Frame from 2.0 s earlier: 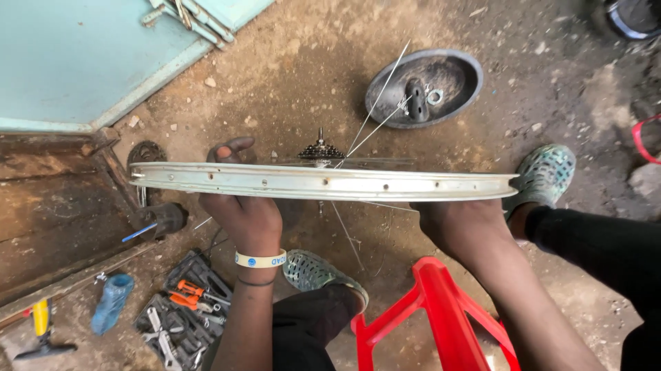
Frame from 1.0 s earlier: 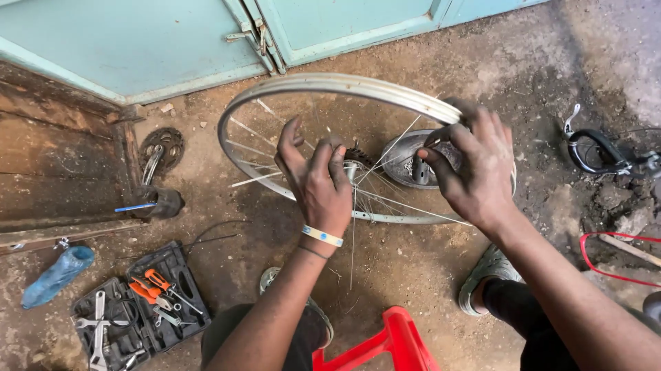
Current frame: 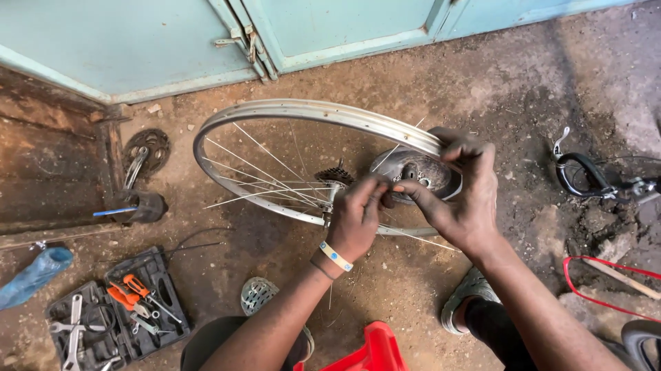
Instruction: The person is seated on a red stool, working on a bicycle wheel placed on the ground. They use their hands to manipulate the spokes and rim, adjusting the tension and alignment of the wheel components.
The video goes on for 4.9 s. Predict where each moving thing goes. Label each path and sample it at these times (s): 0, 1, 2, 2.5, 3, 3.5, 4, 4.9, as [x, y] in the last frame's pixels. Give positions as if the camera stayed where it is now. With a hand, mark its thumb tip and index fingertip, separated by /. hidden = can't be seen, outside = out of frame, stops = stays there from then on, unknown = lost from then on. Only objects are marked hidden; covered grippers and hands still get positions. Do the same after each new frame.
silver spoked bicycle wheel: [333, 177] [328, 168] [351, 178] [360, 174] [354, 177] [349, 186] [347, 202] [380, 267]
left hand: [380, 187]/[391, 197] [321, 167]/[333, 167] [341, 182]/[361, 183] [352, 188]/[367, 190] [348, 182]/[367, 184] [338, 187]/[362, 186] [341, 188]/[359, 187] [382, 250]/[398, 231]
right hand: [393, 186]/[447, 160] [473, 145]/[469, 134] [398, 192]/[399, 193] [399, 194]/[396, 198] [404, 179]/[419, 170] [402, 168]/[404, 166] [441, 173]/[451, 172] [421, 219]/[417, 207]

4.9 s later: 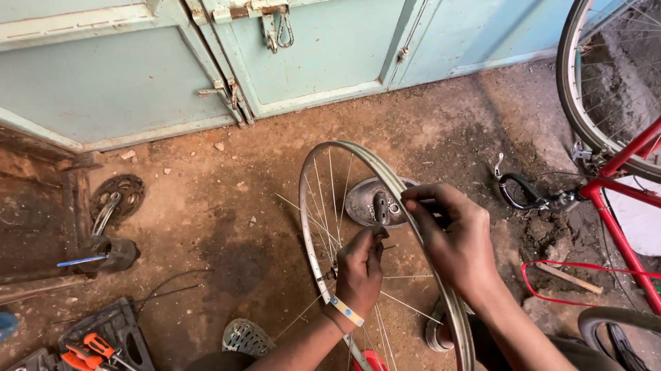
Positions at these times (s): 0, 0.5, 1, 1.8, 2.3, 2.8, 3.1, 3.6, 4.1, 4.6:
silver spoked bicycle wheel: [377, 258] [341, 225] [339, 225] [375, 249] [391, 246] [389, 246] [385, 242] [387, 241] [383, 241] [381, 239]
left hand: [375, 249]/[387, 229] [366, 233]/[381, 224] [391, 243]/[393, 244] [425, 253]/[436, 256] [422, 246]/[439, 249] [418, 242]/[435, 247] [419, 249]/[427, 248] [424, 251]/[431, 246] [431, 239]/[437, 232] [429, 236]/[432, 229]
right hand: [407, 207]/[404, 199] [417, 233]/[410, 228] [421, 221]/[417, 218] [472, 252]/[468, 249] [448, 237]/[450, 230] [449, 233]/[446, 233] [447, 224]/[444, 225] [447, 224]/[446, 224] [442, 228]/[434, 231] [447, 226]/[437, 227]

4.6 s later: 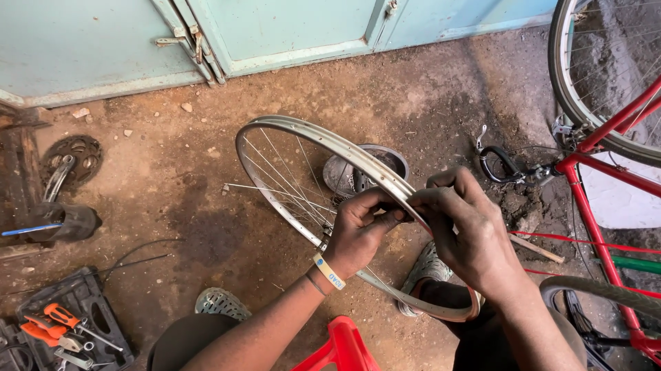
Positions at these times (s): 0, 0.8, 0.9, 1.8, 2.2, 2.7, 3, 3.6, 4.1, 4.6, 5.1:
right hand: [424, 202]/[414, 203] [418, 201]/[413, 198] [418, 200]/[413, 199] [424, 197]/[412, 200] [421, 195]/[413, 197] [422, 197]/[415, 197] [415, 206]/[409, 194] [418, 202]/[412, 199] [423, 199]/[412, 189] stops

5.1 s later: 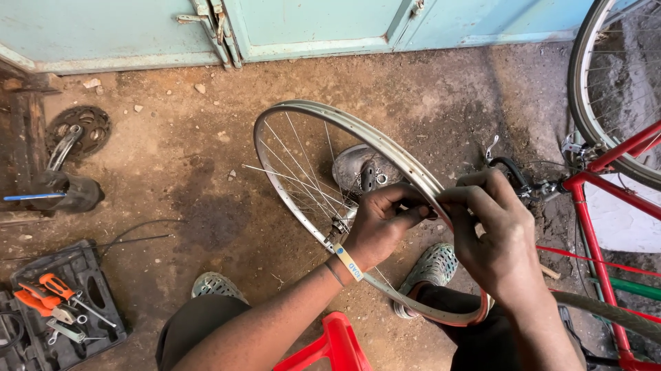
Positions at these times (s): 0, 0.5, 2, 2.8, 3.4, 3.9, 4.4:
silver spoked bicycle wheel: [366, 208] [368, 208] [367, 205] [373, 203] [386, 201] [397, 199] [401, 193]
left hand: [431, 212]/[433, 203] [431, 210]/[433, 200] [436, 200]/[443, 199] [430, 201]/[436, 196] [402, 192]/[410, 179] [425, 193]/[435, 193] [430, 193]/[438, 187]
right hand: [445, 201]/[441, 194] [467, 212]/[439, 200] [461, 204]/[440, 203] [454, 201]/[438, 200] [437, 185]/[424, 182] [458, 192]/[448, 189] [460, 191]/[454, 185]

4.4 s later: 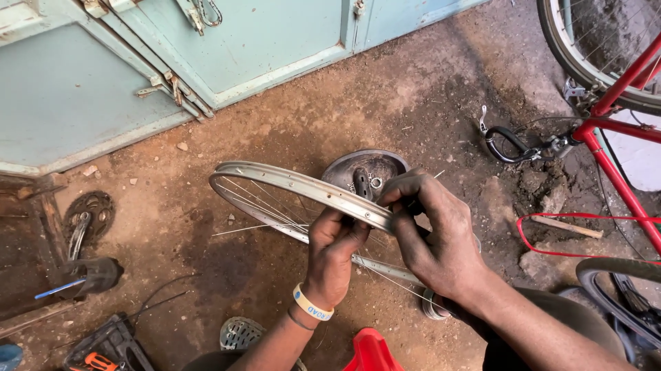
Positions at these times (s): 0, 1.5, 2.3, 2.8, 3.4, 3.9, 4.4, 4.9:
left hand: [369, 214]/[380, 204] [356, 223]/[369, 212] [360, 221]/[368, 232] [362, 225]/[366, 224] [359, 226]/[368, 206] [366, 226]/[371, 205] [361, 228]/[367, 207] [360, 224]/[368, 208]
right hand: [397, 205]/[385, 203] [390, 209]/[380, 208] [387, 214]/[375, 211] [386, 209]/[378, 208] [371, 243]/[363, 204] [378, 252]/[380, 222] stops

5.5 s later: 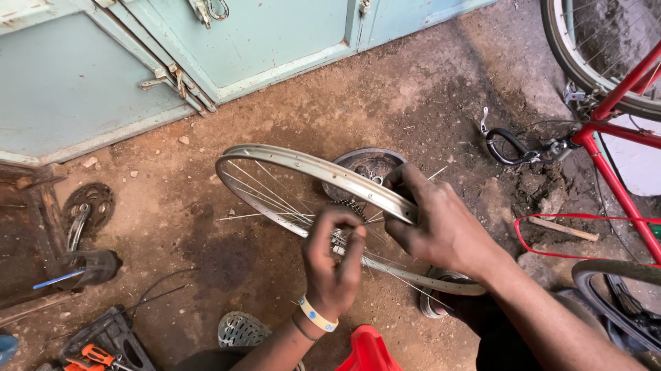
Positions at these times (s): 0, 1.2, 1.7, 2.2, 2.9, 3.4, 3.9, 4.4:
silver spoked bicycle wheel: [346, 216] [253, 221] [263, 192] [285, 180] [276, 186] [252, 217] [269, 224] [265, 216]
left hand: [360, 229]/[360, 228] [281, 236]/[296, 210] [266, 204]/[279, 167] [279, 204]/[272, 169] [279, 209]/[275, 168] [288, 202]/[292, 168] [308, 220]/[318, 215] [336, 230]/[345, 226]
right hand: [390, 227]/[390, 201] [327, 179]/[326, 189] [363, 196]/[370, 192] [355, 190]/[355, 190] [357, 179]/[360, 181] [406, 195]/[409, 189] [346, 232]/[343, 232] [341, 222]/[334, 224]

